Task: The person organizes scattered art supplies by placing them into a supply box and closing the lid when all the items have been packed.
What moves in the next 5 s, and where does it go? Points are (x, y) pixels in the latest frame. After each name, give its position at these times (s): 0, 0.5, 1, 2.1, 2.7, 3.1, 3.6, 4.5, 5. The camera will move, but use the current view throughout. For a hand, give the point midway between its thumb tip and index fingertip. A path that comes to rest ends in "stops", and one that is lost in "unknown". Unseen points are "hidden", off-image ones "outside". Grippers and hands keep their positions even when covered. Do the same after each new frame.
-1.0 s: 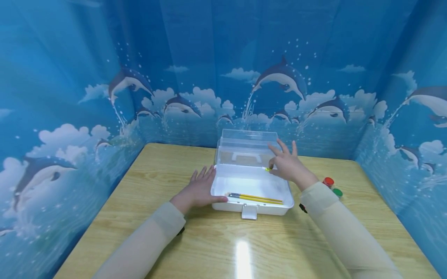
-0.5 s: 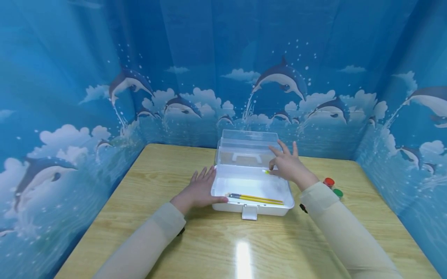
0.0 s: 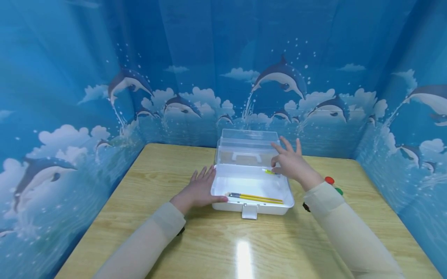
ochre paint tube: hidden hidden hidden (327, 209) (327, 209) (327, 209) (324, 210) (321, 207) (321, 198)
right hand: (273, 172) (278, 172) (286, 174) (312, 186) (321, 198) (323, 206) (327, 211) (328, 211) (327, 204)

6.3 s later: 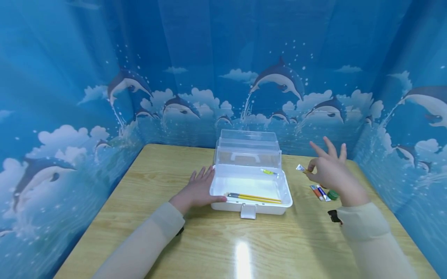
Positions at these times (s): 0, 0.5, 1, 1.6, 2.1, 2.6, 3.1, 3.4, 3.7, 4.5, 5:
ochre paint tube: (304, 170) (294, 164) (279, 158) (266, 157) (258, 159) (253, 165) (252, 169) (253, 170) stops
right hand: (307, 177) (297, 170) (283, 164) (269, 163) (261, 164) (256, 170) (256, 173) (256, 173) (257, 173) (264, 171) (272, 171)

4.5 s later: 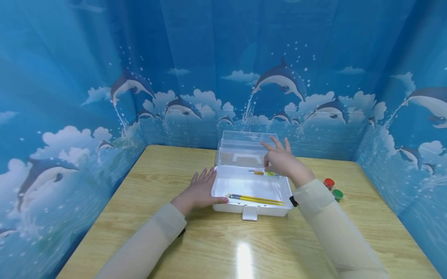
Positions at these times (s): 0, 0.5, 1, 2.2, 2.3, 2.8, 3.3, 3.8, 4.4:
right hand: (266, 172) (273, 173) (285, 175) (309, 184) (310, 187) (317, 195) (321, 200) stops

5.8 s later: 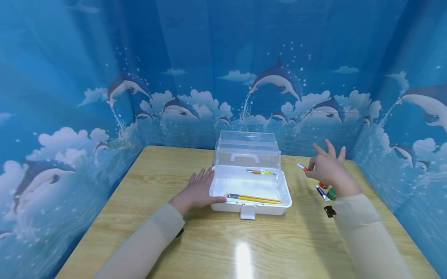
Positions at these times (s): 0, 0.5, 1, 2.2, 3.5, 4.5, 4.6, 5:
orange-red paint tube: (305, 168) (293, 158) (277, 152) (243, 156) (236, 168) (238, 171) stops
right hand: (308, 176) (297, 166) (281, 158) (246, 162) (240, 172) (245, 170) (246, 169) (252, 170)

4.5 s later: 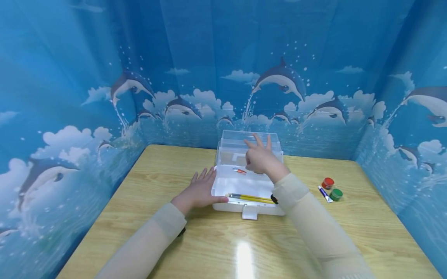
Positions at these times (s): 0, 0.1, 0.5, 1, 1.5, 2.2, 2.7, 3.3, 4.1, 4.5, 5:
right hand: (247, 170) (249, 169) (254, 170) (265, 171) (280, 175) (298, 182) (308, 186) (319, 192) (322, 195) (320, 195) (318, 196)

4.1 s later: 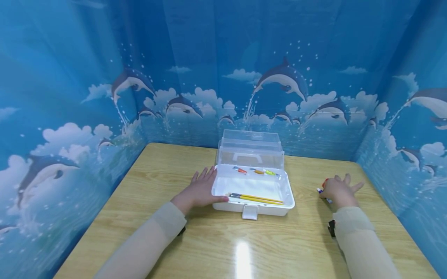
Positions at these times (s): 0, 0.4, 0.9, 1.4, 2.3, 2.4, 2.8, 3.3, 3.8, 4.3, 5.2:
blue paint tube: (324, 195) (324, 196) (321, 196) (318, 184) (298, 161) (294, 159) (273, 154) (255, 153) (240, 154) (229, 159) (226, 169)
right hand: (323, 196) (321, 196) (319, 197) (317, 186) (297, 167) (293, 164) (273, 159) (255, 159) (239, 159) (229, 163) (226, 169)

